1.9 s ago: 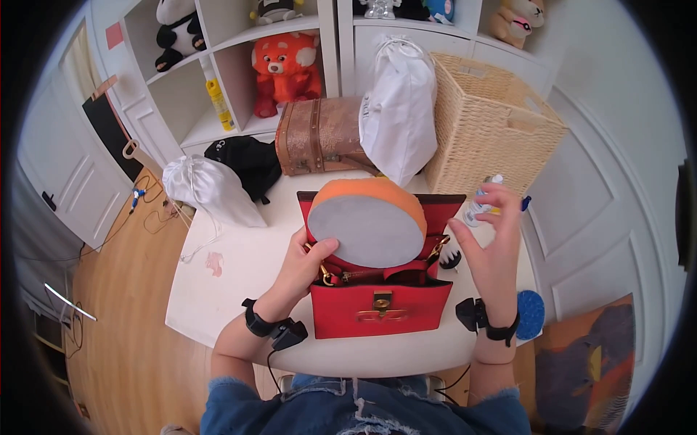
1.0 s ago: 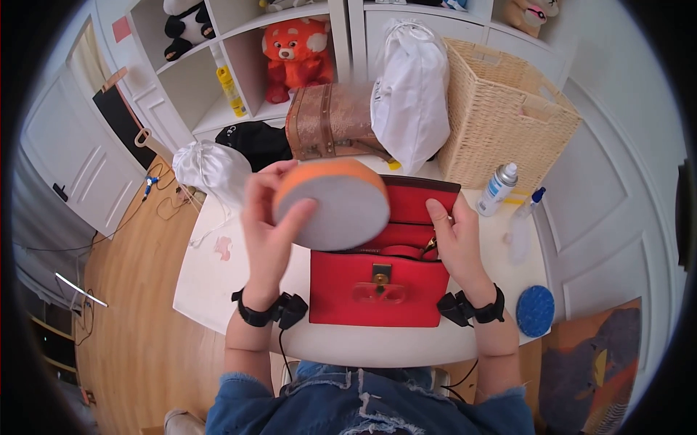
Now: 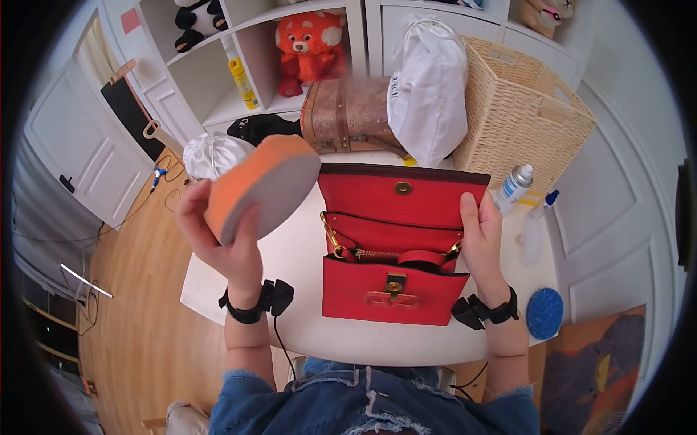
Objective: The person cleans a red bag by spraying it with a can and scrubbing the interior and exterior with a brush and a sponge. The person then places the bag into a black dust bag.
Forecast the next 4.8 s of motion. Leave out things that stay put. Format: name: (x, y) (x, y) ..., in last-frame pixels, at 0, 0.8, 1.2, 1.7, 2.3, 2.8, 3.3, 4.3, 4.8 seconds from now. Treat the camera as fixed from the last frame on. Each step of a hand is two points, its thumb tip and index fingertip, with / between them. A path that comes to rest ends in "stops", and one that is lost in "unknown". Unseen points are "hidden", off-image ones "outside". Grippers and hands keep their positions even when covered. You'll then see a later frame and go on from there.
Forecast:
round orange and gray sponge: (262, 189) (345, 254) (284, 184) (272, 166) (334, 207) (333, 214) (353, 209) (485, 217) (494, 214)
left hand: (247, 198)/(203, 186) (337, 262)/(319, 232) (277, 193)/(258, 163) (257, 166)/(244, 140) (310, 210)/(280, 183) (302, 192)/(316, 163) (329, 186)/(332, 162) (334, 183)/(341, 155) (329, 185)/(336, 158)
right hand: (466, 193)/(454, 189) (464, 196)/(456, 193) (465, 196)/(454, 189) (465, 196)/(457, 183) (463, 203)/(454, 185) (461, 202)/(455, 184) (492, 209)/(506, 197) (516, 247)/(535, 228) (519, 247)/(538, 221)

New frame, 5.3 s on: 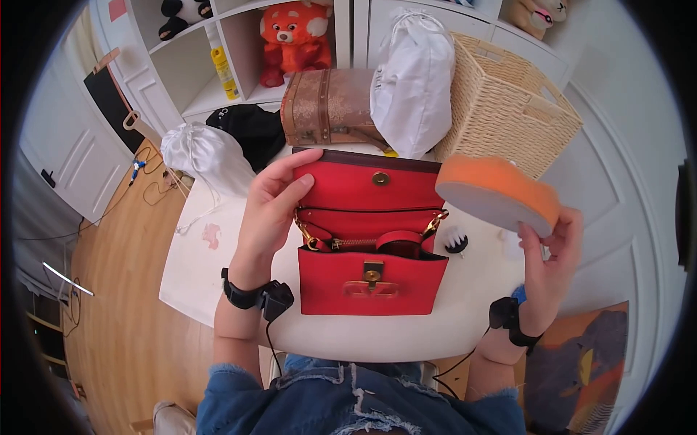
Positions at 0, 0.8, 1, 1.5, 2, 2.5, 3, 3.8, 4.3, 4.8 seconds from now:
red leather handbag: (370, 239) (380, 250) (380, 246) (386, 253) (385, 252) (387, 254) (376, 271) (370, 272) (372, 272) (377, 258)
round orange and gray sponge: (497, 196) (398, 226) (477, 184) (443, 208) (420, 226) (394, 231) (386, 222) (376, 192) (393, 226) (465, 211)
left hand: (308, 179)/(318, 151) (312, 184)/(320, 156) (310, 185)/(318, 155) (312, 196)/(322, 165) (308, 187)/(321, 161) (312, 186)/(328, 164) (301, 194)/(322, 156) (300, 184)/(333, 183) stops
right hand: (522, 224)/(541, 208) (441, 242)/(449, 215) (507, 211)/(524, 196) (480, 226)/(492, 202) (467, 231)/(471, 208) (437, 247)/(451, 218) (425, 248)/(447, 226) (418, 207)/(446, 198) (431, 240)/(453, 222) (493, 224)/(510, 202)

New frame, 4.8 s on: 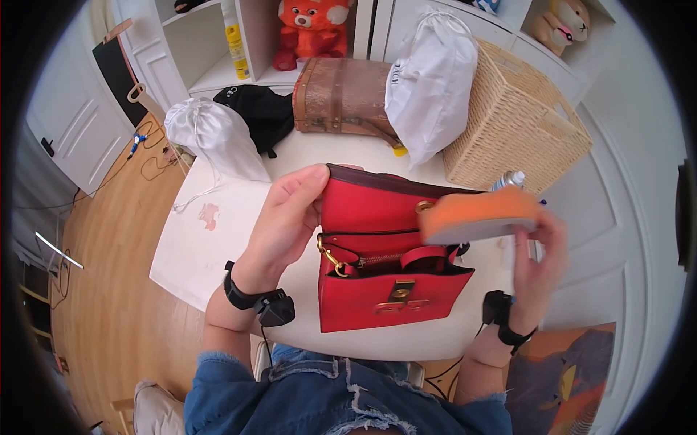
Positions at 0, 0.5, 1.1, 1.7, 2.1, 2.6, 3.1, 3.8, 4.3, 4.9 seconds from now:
red leather handbag: (390, 256) (402, 254) (392, 242) (380, 233) (369, 223) (373, 224) (375, 226) (371, 227) stops
round orange and gray sponge: (479, 216) (528, 205) (538, 245) (522, 257) stops
white and blue spray can: (507, 184) (507, 184) (507, 184) (507, 184) (507, 184) (507, 184) (507, 184) (507, 186) (445, 231) (433, 232)
left hand: (318, 169)/(353, 173) (317, 164)/(351, 166) (314, 145)/(340, 149) (315, 133)/(332, 140) (313, 138)/(324, 137) (349, 202)/(350, 194) (334, 178)/(333, 195) stops
right hand: (505, 232)/(524, 212) (557, 226)/(573, 213) (555, 257)/(565, 257) (536, 268)/(542, 267) (426, 237)/(435, 239) (429, 232)/(435, 234) (468, 214)/(480, 207) (496, 182)/(523, 173) (435, 229)/(441, 186) (427, 241)/(423, 199)

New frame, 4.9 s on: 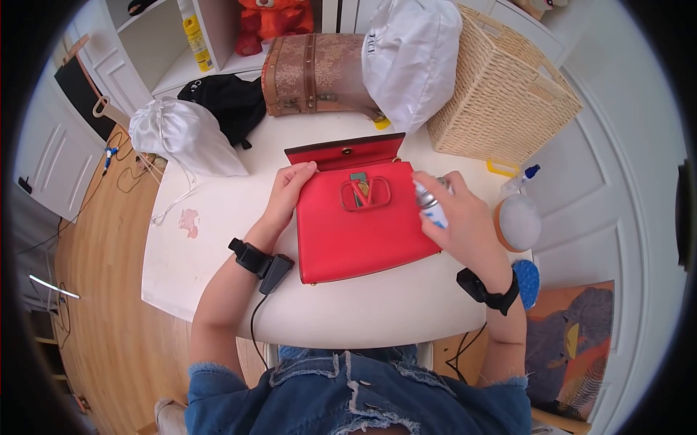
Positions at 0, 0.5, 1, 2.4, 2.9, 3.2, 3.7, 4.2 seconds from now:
red leather handbag: (363, 212) (362, 208) (358, 211) (364, 213) (364, 212) (364, 211) (363, 211) (363, 183)
white and blue spray can: (435, 211) (361, 230) (394, 241) (490, 177) stops
black brush with white bristles: (454, 215) (454, 215) (454, 215) (445, 216) (439, 164) (405, 171) (408, 179) (423, 169)
left hand: (312, 163)/(321, 181) (311, 162)/(321, 177) (312, 163)/(320, 181) (311, 163)/(320, 181) (310, 165)/(321, 180) (310, 166)/(321, 180) (316, 171)/(323, 183) (316, 182)/(317, 176)
right hand: (427, 220)/(420, 176) (362, 251)/(337, 212) (388, 254)/(383, 204) (443, 231)/(449, 203) (436, 168)/(443, 150) (405, 166)/(404, 156) (408, 174)/(408, 165) (425, 184)/(428, 152)

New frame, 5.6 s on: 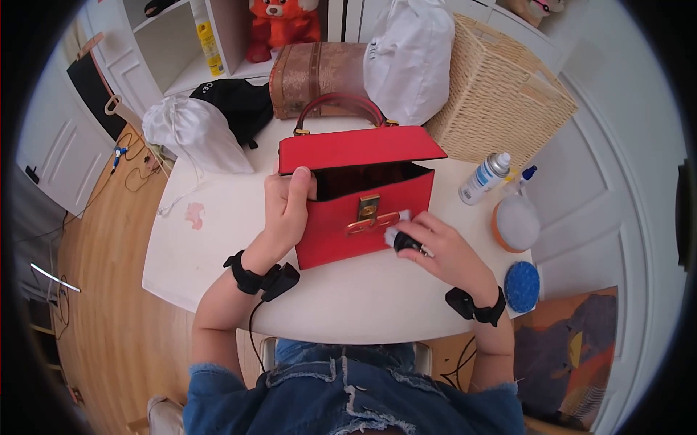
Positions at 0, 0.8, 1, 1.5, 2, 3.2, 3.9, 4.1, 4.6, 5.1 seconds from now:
red leather handbag: (358, 194) (359, 194) (358, 190) (360, 192) (355, 190) (339, 192) (339, 189) (336, 190) (340, 194) (343, 193)
black brush with white bristles: (402, 238) (425, 209) (413, 236) (361, 254) (353, 247) (304, 232) (296, 239) (358, 197) (364, 205) (399, 243)
left hand: (302, 164)/(301, 203) (302, 173)/(301, 209) (297, 160)/(296, 197) (296, 164)/(297, 202) (298, 161)/(298, 200) (301, 153)/(302, 188) (305, 160)/(301, 195) (304, 160)/(300, 194) (308, 167)/(302, 201) (311, 169)/(302, 203)
right hand: (402, 258)/(399, 226) (420, 231)/(429, 198) (411, 252)/(416, 225) (362, 277)/(363, 245) (356, 259)/(361, 236) (309, 256)/(307, 223) (306, 260)/(301, 232) (354, 220)/(368, 182) (367, 225)/(375, 191) (406, 256)/(404, 226)

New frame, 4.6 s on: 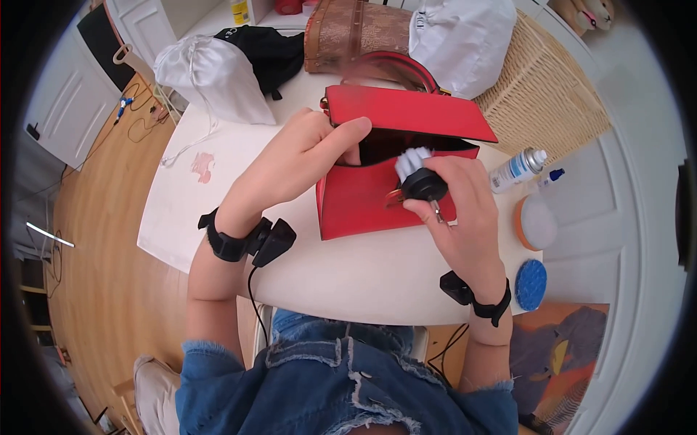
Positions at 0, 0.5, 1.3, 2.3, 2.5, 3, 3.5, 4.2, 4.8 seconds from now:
black brush with white bristles: (419, 177) (435, 223) (447, 211) (436, 217) (403, 229) (346, 214) (387, 195) (479, 168) (482, 192)
left hand: (366, 122)/(344, 161) (368, 126)/(344, 164) (372, 130)/(346, 170) (374, 137)/(349, 176) (372, 139)/(349, 177) (367, 120)/(348, 162) (369, 122)/(350, 161) (369, 126)/(348, 165) (340, 72)/(336, 109)
right hand: (417, 199)/(436, 163) (440, 238)/(445, 206) (450, 227)/(450, 197) (429, 233)/(444, 206) (398, 248)/(410, 218) (346, 241)/(347, 209) (383, 224)/(399, 180) (475, 181)/(490, 156) (492, 189)/(484, 185)

